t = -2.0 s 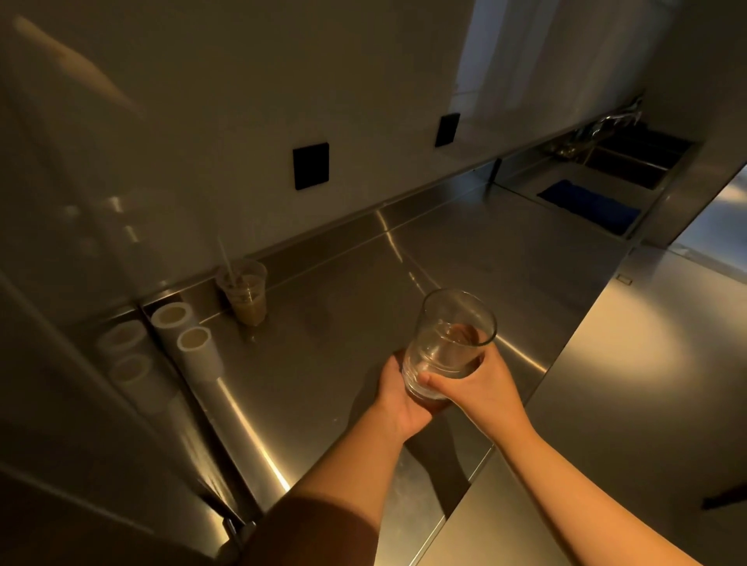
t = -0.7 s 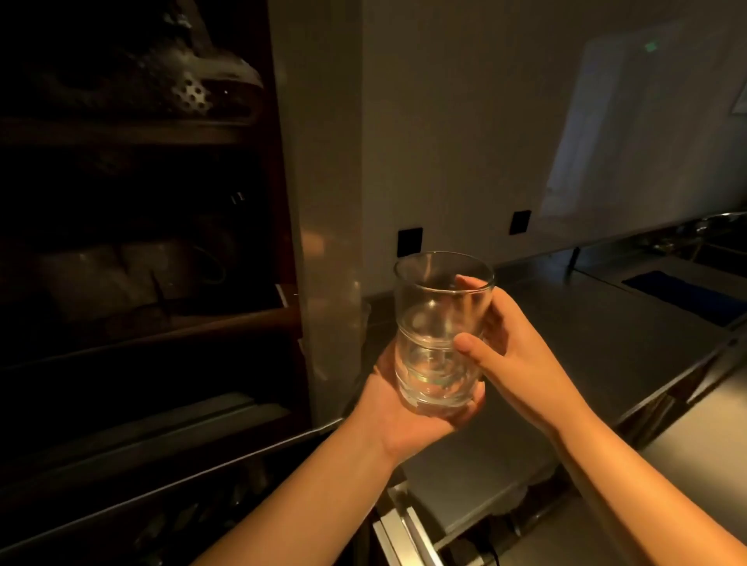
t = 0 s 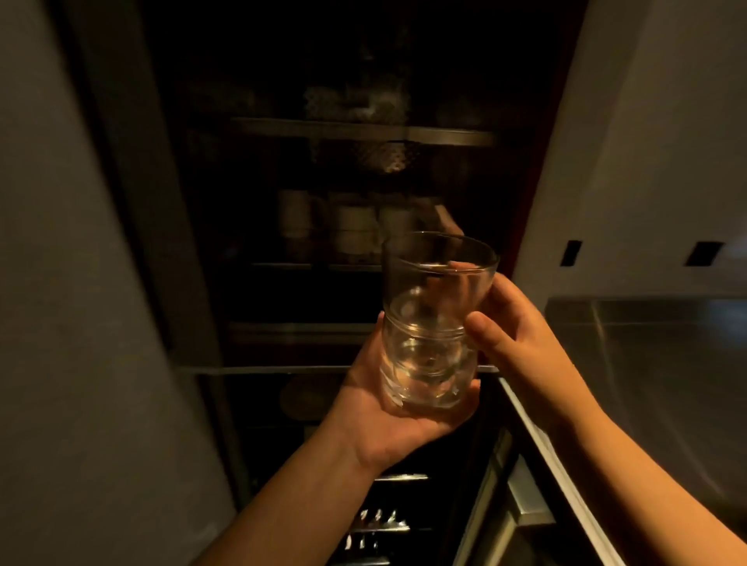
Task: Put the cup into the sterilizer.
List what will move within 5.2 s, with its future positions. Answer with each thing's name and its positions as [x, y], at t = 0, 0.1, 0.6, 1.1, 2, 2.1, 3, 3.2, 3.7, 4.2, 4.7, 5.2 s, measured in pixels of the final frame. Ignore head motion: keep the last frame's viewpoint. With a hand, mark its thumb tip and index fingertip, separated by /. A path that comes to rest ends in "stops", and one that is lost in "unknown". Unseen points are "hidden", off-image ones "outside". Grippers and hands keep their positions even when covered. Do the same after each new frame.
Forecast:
tall clear drinking glass: [435, 303] [386, 317] [172, 333] [135, 372] [46, 425] [56, 418] [7, 437] [18, 428] outside outside outside outside
short clear drinking glass: [426, 371] [379, 386] [183, 409] [146, 453] [55, 521] [63, 514] [25, 528] [39, 517] outside outside outside outside
upper sterilizer door with glass window and red panel: [344, 152] [344, 152] [344, 152] [344, 152] [337, 181] [332, 184] [331, 191] [338, 183] [262, 191] [275, 175] [227, 178] [200, 183]
left hand: [402, 316]/[455, 335] [353, 329]/[409, 348] [139, 365]/[222, 356] [93, 408]/[193, 388] outside/[98, 446] outside/[99, 444] outside/[76, 451] outside/[79, 440] outside/[33, 450] outside/[43, 440] outside outside/[41, 458]
right hand: [462, 310]/[443, 269] [428, 299]/[395, 284] [354, 343]/[325, 357] [335, 361]/[328, 373] [319, 377]/[324, 366] [317, 378]/[325, 365] [328, 401]/[325, 394] [336, 408]/[339, 398] [90, 316]/[10, 266] [62, 288]/[53, 261] outside outside

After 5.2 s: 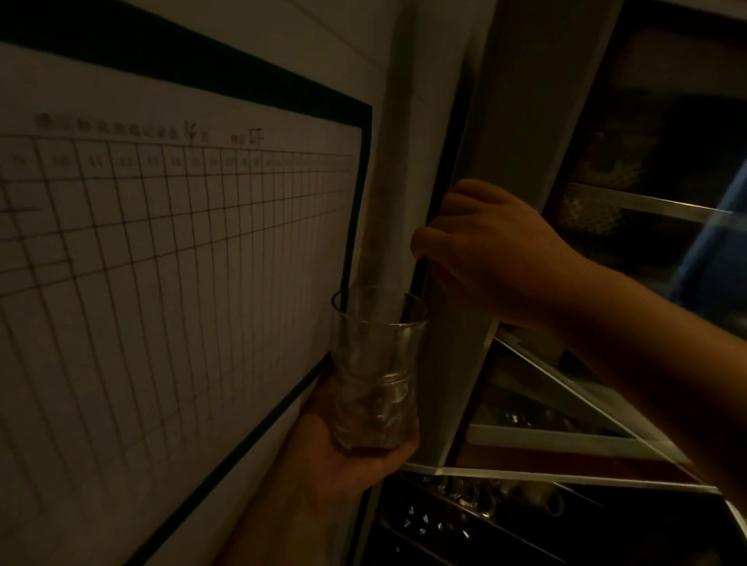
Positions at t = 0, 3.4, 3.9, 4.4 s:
tall clear drinking glass: [376, 352] [413, 351] hidden hidden
upper sterilizer door with glass window and red panel: [624, 239] outside stops
right hand: [433, 259]/[421, 244] [353, 338]/[473, 270] unknown

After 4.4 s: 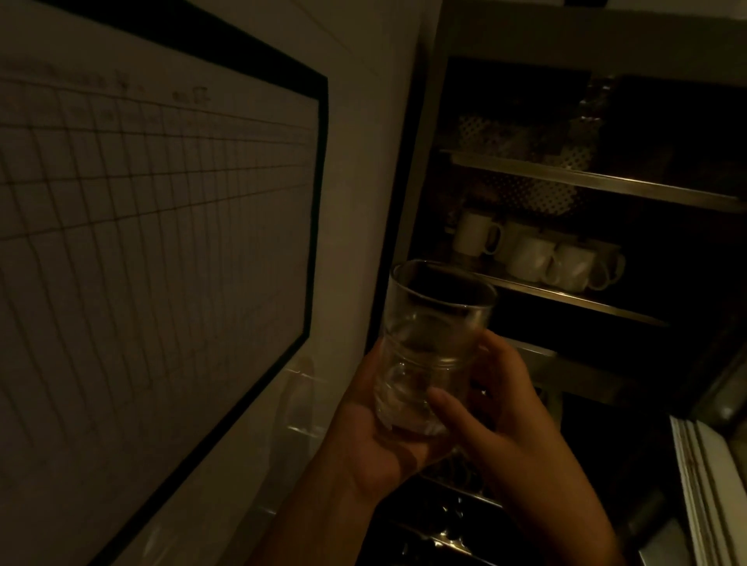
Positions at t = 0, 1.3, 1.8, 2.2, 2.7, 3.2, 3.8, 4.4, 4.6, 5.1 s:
tall clear drinking glass: hidden hidden hidden hidden [700, 127] [699, 141] [687, 151] [701, 155] [702, 149] [697, 149]
short clear drinking glass: hidden hidden hidden hidden [568, 181] [567, 121] [580, 119] [576, 125] stops

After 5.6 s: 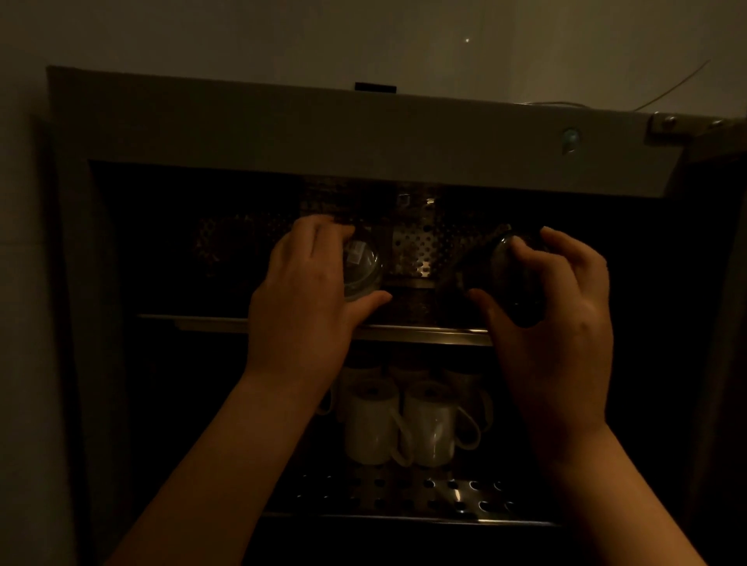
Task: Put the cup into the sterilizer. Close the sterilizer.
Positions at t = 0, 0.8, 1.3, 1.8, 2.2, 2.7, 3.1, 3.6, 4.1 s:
tall clear drinking glass: [508, 274] [492, 259] [488, 258] [484, 275] [484, 275] [484, 275] [484, 275] [484, 275] hidden
short clear drinking glass: [355, 266] [343, 264] [340, 266] [347, 279] [347, 279] [347, 279] [347, 279] hidden hidden
left hand: [386, 295]/[347, 230] [381, 265]/[343, 253] [378, 269]/[344, 248] [401, 346]/[367, 321] [402, 379]/[369, 305] [477, 429]/[442, 339] outside unknown
right hand: [477, 296]/[517, 247] [470, 269]/[497, 230] [473, 286]/[502, 242] [464, 336]/[478, 312] [465, 361]/[480, 307] [524, 413]/[543, 342] outside unknown

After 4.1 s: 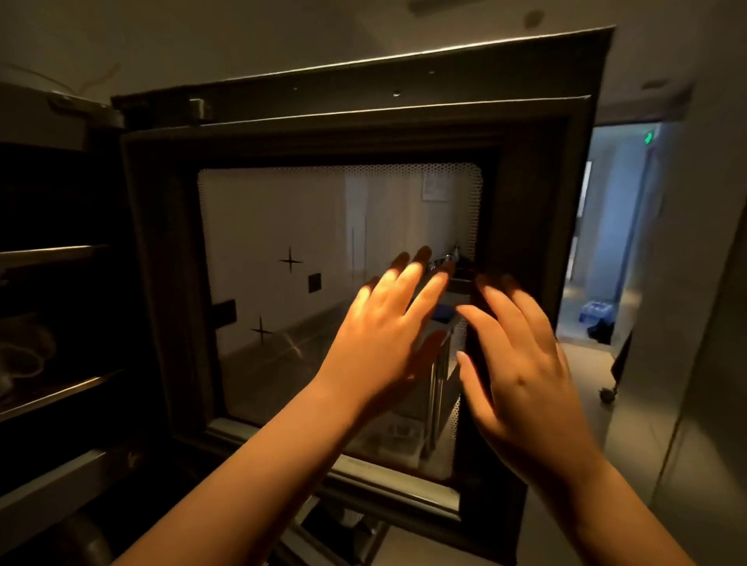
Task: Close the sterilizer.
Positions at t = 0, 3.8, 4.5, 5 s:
upper sterilizer door with glass window and red panel: [338, 303] outside outside outside

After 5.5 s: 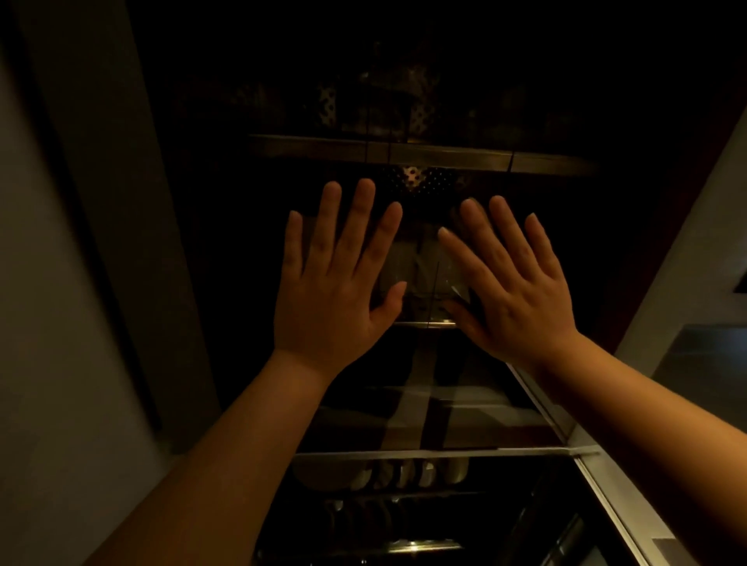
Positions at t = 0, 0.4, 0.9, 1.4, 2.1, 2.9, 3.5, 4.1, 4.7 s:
upper sterilizer door with glass window and red panel: [397, 198] [410, 218] [415, 267] stops
lower sterilizer door with recessed metal handle: [613, 519] [613, 519] [613, 519] outside outside outside outside outside outside
left hand: [399, 271]/[388, 197] [401, 279]/[386, 207] [438, 445]/[411, 367] outside outside outside outside outside outside
right hand: [440, 286]/[446, 221] [445, 283]/[449, 226] [530, 522]/[546, 435] outside outside outside outside outside outside

